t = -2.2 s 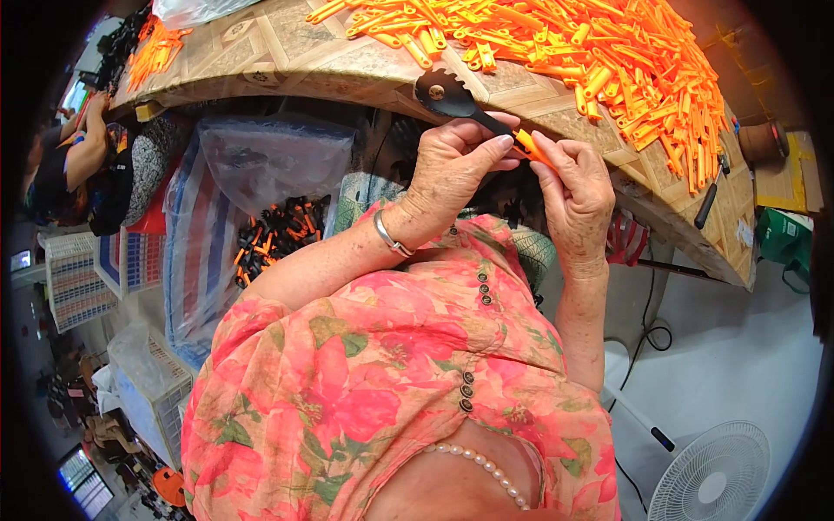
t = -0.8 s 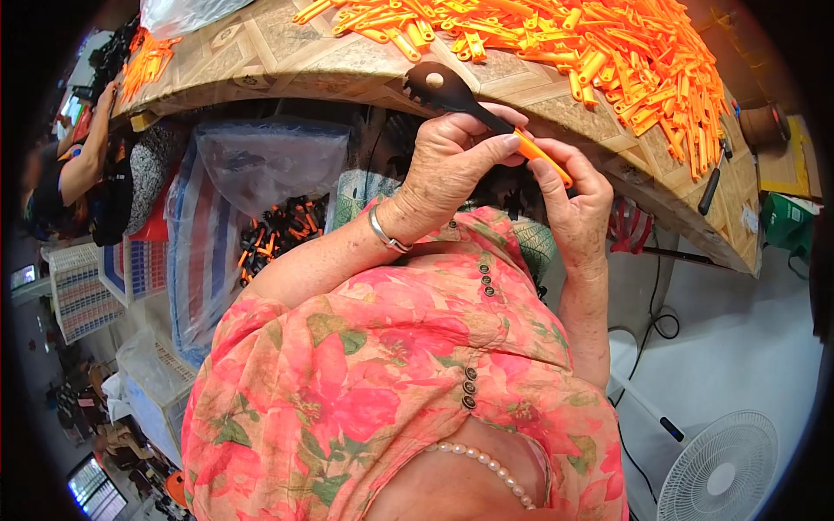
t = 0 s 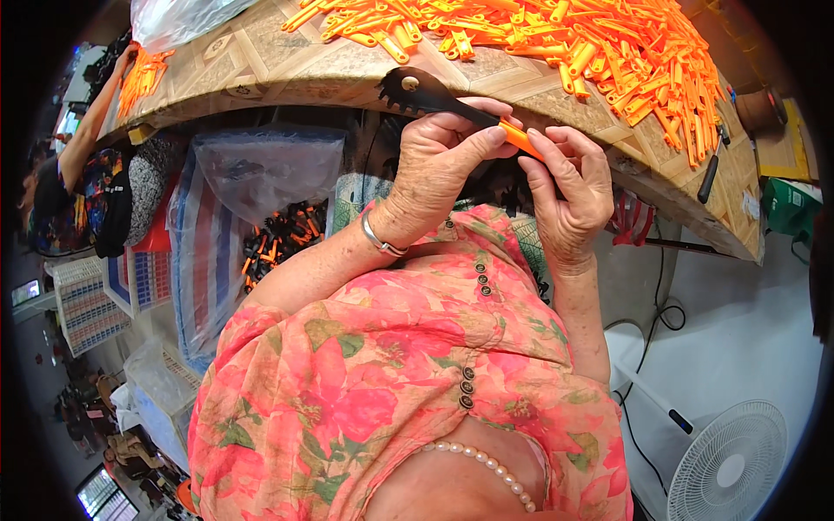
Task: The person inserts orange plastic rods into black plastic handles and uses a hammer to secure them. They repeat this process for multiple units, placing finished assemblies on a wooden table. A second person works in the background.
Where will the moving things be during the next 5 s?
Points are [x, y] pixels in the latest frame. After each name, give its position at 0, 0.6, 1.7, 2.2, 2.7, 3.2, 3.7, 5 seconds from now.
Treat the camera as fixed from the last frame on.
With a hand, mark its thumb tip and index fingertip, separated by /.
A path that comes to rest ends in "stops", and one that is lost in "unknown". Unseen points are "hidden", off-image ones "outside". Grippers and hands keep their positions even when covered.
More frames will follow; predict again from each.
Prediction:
black pasta spoon head: [427, 94] [439, 94] [450, 141] [457, 221] [456, 178] [472, 160] [468, 154] [468, 151]
orange plastic handle: [524, 141] [524, 143] [557, 171] [543, 174] [503, 95] [504, 77] [501, 74] [497, 76]
small hammer with black grip: [711, 169] [711, 169] [711, 169] [711, 169] [711, 169] [720, 160] [561, 128] [555, 107]
left hand: [498, 133]/[509, 120] [497, 128]/[514, 124] [524, 162]/[540, 105] [518, 191]/[539, 181] [486, 131]/[500, 135] [496, 109]/[508, 116] [491, 105]/[504, 114] [487, 101]/[502, 111]
right hand: [523, 159]/[535, 133] [529, 155]/[540, 136] [562, 175]/[557, 173] [553, 170]/[553, 171] [642, 95]/[645, 69] [708, 169]/[719, 160] [576, 186]/[577, 139] [570, 159]/[569, 111]

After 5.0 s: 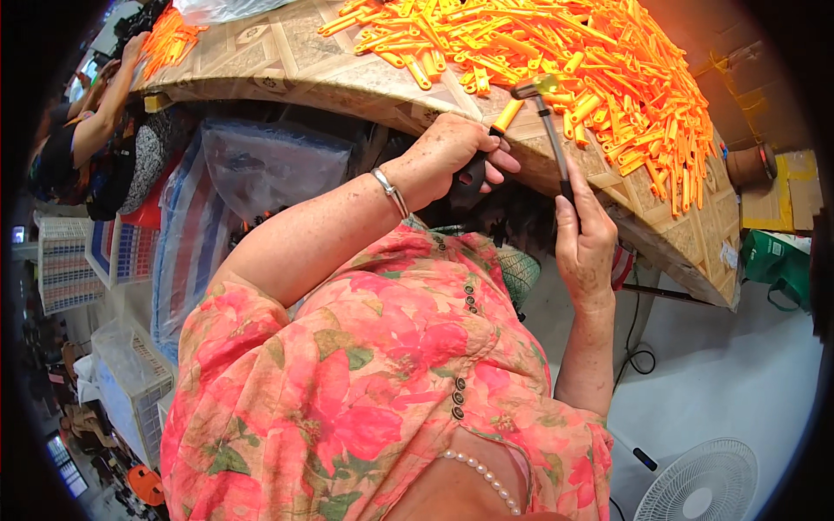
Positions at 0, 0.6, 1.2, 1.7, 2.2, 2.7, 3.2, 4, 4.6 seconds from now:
black pasta spoon head: [469, 180] [468, 176] [465, 176] [466, 177] [468, 177] [469, 175] [472, 171] [500, 129] [529, 203]
orange plastic handle: [507, 115] [510, 105] [507, 103] [504, 109] [504, 103] [499, 110] [502, 104] [528, 100] [578, 199]
small hammer with black grip: [556, 150] [535, 174] [536, 170] [548, 152] [537, 168] [540, 158] [528, 164] [713, 210] [691, 210]
left hand: [494, 136]/[506, 148] [492, 137]/[503, 148] [494, 132]/[501, 147] [494, 133]/[501, 148] [492, 135]/[501, 148] [491, 133]/[499, 147] [493, 135]/[501, 148] [498, 135]/[511, 145] [526, 207]/[530, 204]
right hand: [561, 198]/[568, 155] [545, 221]/[550, 178] [548, 216]/[552, 174] [554, 208]/[563, 160] [549, 212]/[553, 169] [547, 211]/[554, 162] [539, 211]/[541, 168] [688, 225]/[710, 214] [569, 202]/[574, 179]

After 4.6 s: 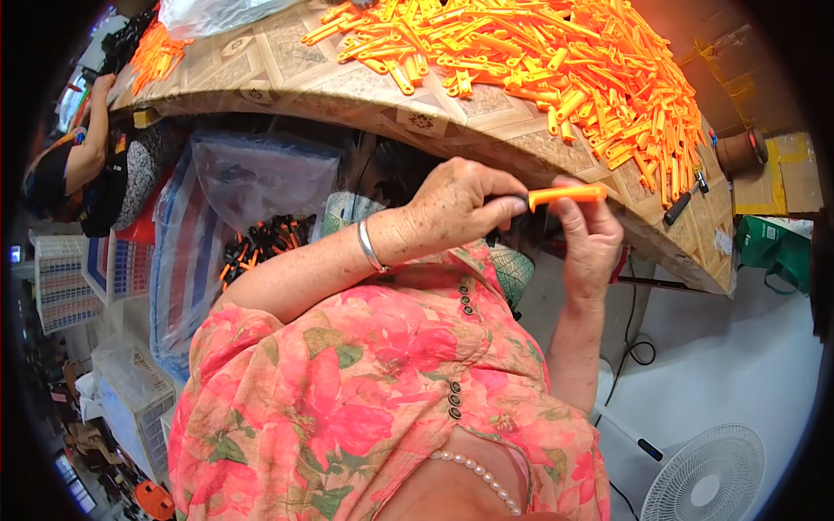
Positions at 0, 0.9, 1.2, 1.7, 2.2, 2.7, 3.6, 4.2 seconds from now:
second black pasta spoon head: hidden hidden hidden outside [491, 186] [517, 162] [452, 128] [453, 122]
left hand: [516, 206]/[520, 202] [345, 61]/[344, 45] outside outside [481, 181]/[494, 179] [504, 183]/[528, 162] [466, 135]/[487, 134] [475, 132]/[487, 131]
right hand: [559, 199]/[563, 176] [526, 182]/[519, 166] [536, 200]/[529, 186] [533, 198]/[525, 186] [557, 178]/[538, 161] [582, 183]/[562, 167] [562, 144]/[568, 133] [564, 141]/[572, 136]

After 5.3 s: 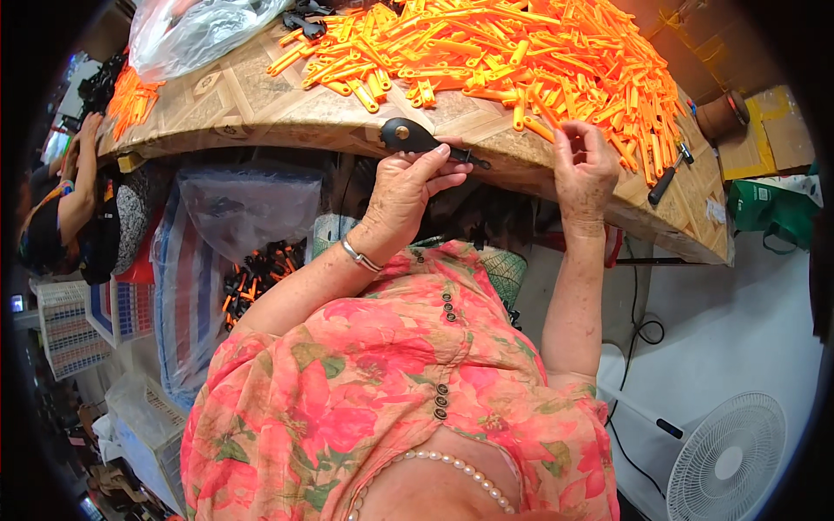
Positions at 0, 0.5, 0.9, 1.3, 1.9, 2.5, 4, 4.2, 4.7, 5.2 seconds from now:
second black pasta spoon head: [421, 139] [412, 138] [406, 138] [404, 139] [417, 136] [441, 185] [482, 211] [485, 212] [479, 213] [473, 211]
second orange plastic handle: [546, 112] [489, 128] [483, 131] [484, 131] [492, 168] [524, 201] [498, 214] [506, 212] [493, 216] [488, 215]
left hand: [443, 148]/[456, 143] [435, 146]/[447, 140] [425, 140]/[441, 137] [422, 141]/[438, 137] [447, 151]/[457, 139] [421, 138]/[444, 125] [476, 223]/[475, 211] stops
right hand: [557, 132]/[566, 128] [507, 145]/[517, 133] [493, 137]/[503, 131] [496, 142]/[498, 126] [507, 175]/[502, 160] [529, 204]/[525, 201] [504, 223]/[499, 201] [514, 221]/[509, 199] [501, 225]/[497, 203] [498, 222]/[493, 205]

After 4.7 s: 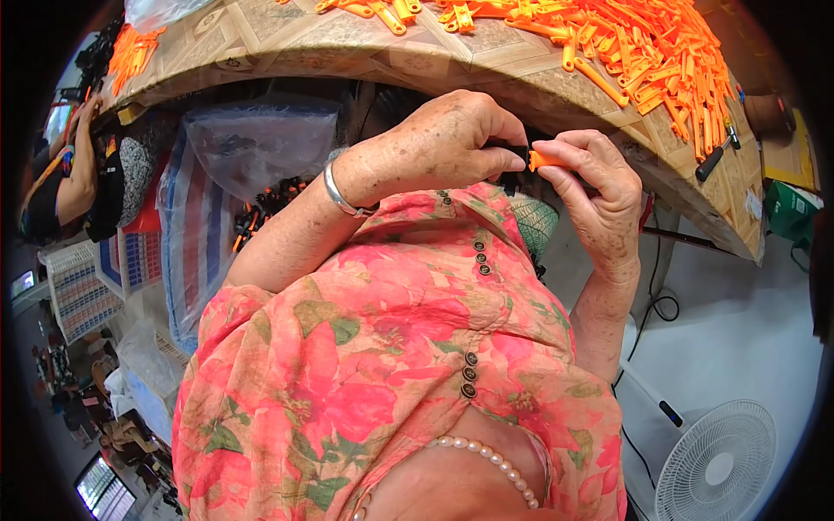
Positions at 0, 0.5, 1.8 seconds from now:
second black pasta spoon head: [519, 155] [512, 152] [510, 183]
second orange plastic handle: [543, 160] [538, 158] [534, 186]
left hand: [511, 166]/[515, 153] [514, 171]/[508, 153] [493, 182]/[497, 172]
right hand: [544, 171]/[543, 147] [541, 168]/[537, 147] [534, 196]/[544, 180]

